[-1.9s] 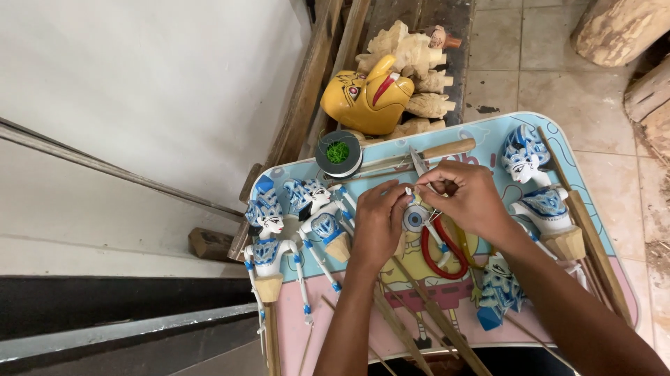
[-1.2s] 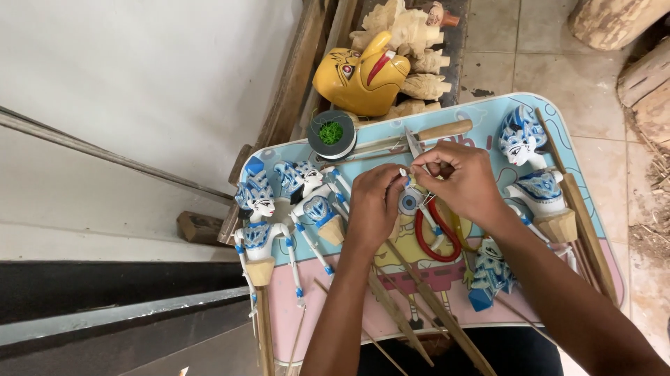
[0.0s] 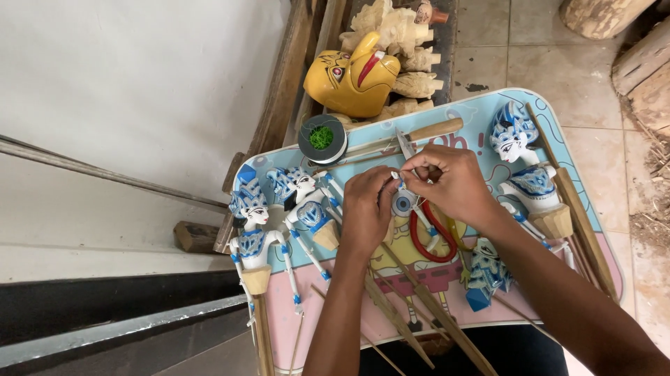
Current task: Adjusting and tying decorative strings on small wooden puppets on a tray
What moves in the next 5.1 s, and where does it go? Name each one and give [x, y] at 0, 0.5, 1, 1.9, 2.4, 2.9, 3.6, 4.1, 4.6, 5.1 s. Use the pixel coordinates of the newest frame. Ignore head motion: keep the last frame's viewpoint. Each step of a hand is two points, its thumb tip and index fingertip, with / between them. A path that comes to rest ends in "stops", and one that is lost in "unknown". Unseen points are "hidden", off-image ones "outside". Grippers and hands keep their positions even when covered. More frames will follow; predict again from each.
headless blue and white puppet body: hidden hidden hidden [387, 221] [385, 221] [384, 216] [375, 205] [385, 219] stops
white and blue puppet forearm with string: [425, 221] [425, 221] [424, 221] [424, 222] [424, 222] [423, 222] [416, 195] [408, 197] [401, 200] [417, 201]
left hand: [398, 181]/[398, 174] [396, 181]/[398, 174] [397, 181]/[398, 172] [401, 183]/[402, 174] [391, 181]/[394, 173] [390, 182]/[399, 176] [324, 180]/[326, 172] [399, 188]/[400, 178] [392, 190]/[403, 185] [392, 187]/[401, 184]
right hand: [405, 174]/[402, 169] [404, 174]/[400, 168] [403, 173]/[399, 168] [399, 177]/[395, 170] [401, 175]/[396, 166] [400, 175]/[397, 167] [402, 175]/[393, 167] [399, 184]/[393, 170] [402, 208]/[395, 176] [403, 197]/[391, 177]

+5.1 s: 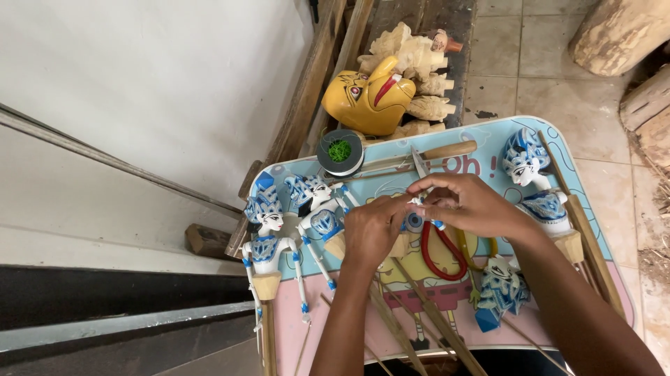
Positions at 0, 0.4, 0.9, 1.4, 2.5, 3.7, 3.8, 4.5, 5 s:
headless blue and white puppet body: [400, 232] [400, 231] [389, 204] [402, 214] [401, 209] [393, 214] [390, 204] [392, 194] [390, 190]
white and blue puppet forearm with string: [431, 217] [432, 213] [426, 225] [433, 227] [422, 222] [432, 228] [432, 228] [430, 234] [426, 223]
left hand: [407, 203]/[416, 200] [407, 202]/[414, 197] [410, 207]/[413, 210] [408, 203]/[410, 204] [433, 224]/[417, 231] [416, 236]/[402, 187] [404, 222]/[397, 184] [433, 222]/[407, 212] [434, 222]/[420, 221]
right hand: [419, 211]/[408, 192] [423, 202]/[420, 184] [422, 205]/[412, 191] [423, 214]/[416, 206] [431, 203]/[425, 201] [433, 204]/[427, 206] [432, 207]/[426, 207] [421, 208]/[420, 205] [427, 209]/[425, 203]

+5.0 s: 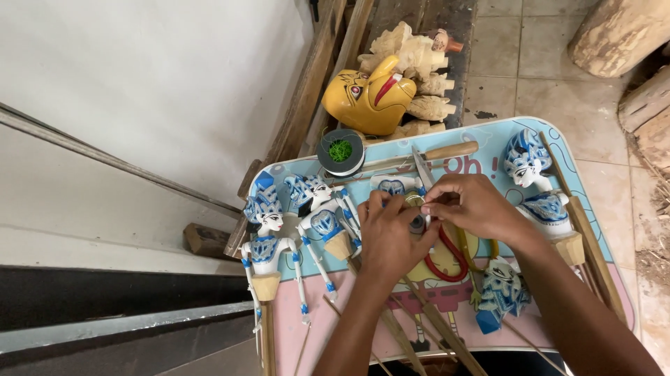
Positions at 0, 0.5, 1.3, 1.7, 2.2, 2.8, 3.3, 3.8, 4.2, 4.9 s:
headless blue and white puppet body: [392, 190] [392, 190] [392, 190] [389, 191] [382, 194] [382, 197] [379, 197] [385, 193] stops
white and blue puppet forearm with string: [427, 223] [422, 220] [414, 221] [412, 224] [409, 227] [405, 231] [404, 202] stops
left hand: [435, 223]/[421, 222] [429, 220]/[419, 226] [426, 212]/[421, 215] [431, 213]/[428, 219] [407, 204]/[415, 229] [415, 205]/[411, 230] [414, 214]/[411, 219] [412, 216]/[408, 216] stops
right hand: [428, 209]/[426, 204] [426, 204]/[423, 200] [428, 205]/[421, 204] [430, 198]/[424, 198] [426, 199]/[421, 202] [421, 219]/[409, 219] [421, 207]/[412, 201] [419, 202]/[410, 197] [439, 173]/[430, 168] [435, 187]/[414, 180]

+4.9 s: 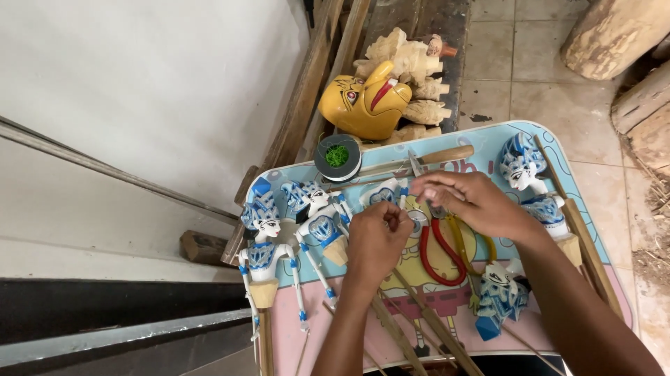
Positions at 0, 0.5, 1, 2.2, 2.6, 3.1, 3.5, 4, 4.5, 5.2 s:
left hand: [405, 217]/[402, 221] [404, 216]/[402, 220] [403, 216]/[401, 219] [397, 212]/[402, 216] [404, 214]/[407, 221] [400, 213]/[402, 220] [405, 222]/[397, 218] [402, 219]/[399, 216] [401, 214]/[398, 213] [394, 209]/[395, 209]
right hand: [431, 191]/[411, 184] [432, 214]/[425, 212] [422, 228]/[413, 229] [408, 237]/[407, 221] [415, 229]/[410, 236] [413, 212]/[407, 210] [408, 210]/[407, 202] [408, 205]/[401, 200] [407, 202]/[396, 197] [402, 208]/[396, 203]

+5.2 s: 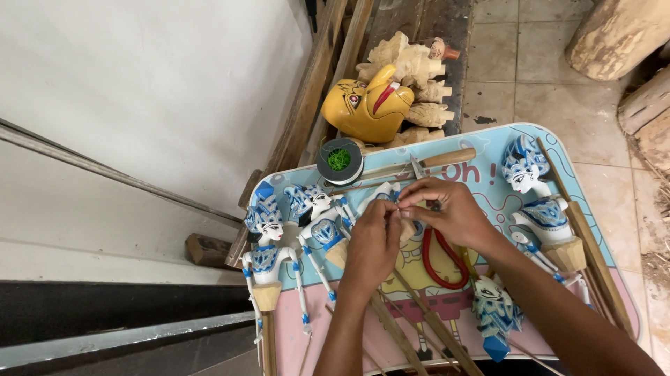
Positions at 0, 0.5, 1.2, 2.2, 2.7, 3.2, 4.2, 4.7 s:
left hand: [395, 213]/[396, 212] [397, 212]/[396, 212] [396, 211]/[394, 209] [393, 207]/[401, 208] [393, 209]/[400, 209] [397, 210]/[400, 210] [404, 218]/[402, 218] [406, 223]/[402, 216]
right hand: [404, 212]/[397, 206] [403, 210]/[398, 204] [405, 206]/[407, 196] [408, 209]/[404, 207] [404, 210]/[402, 209] [408, 209]/[406, 208] [418, 213]/[412, 217] [423, 216]/[415, 220]

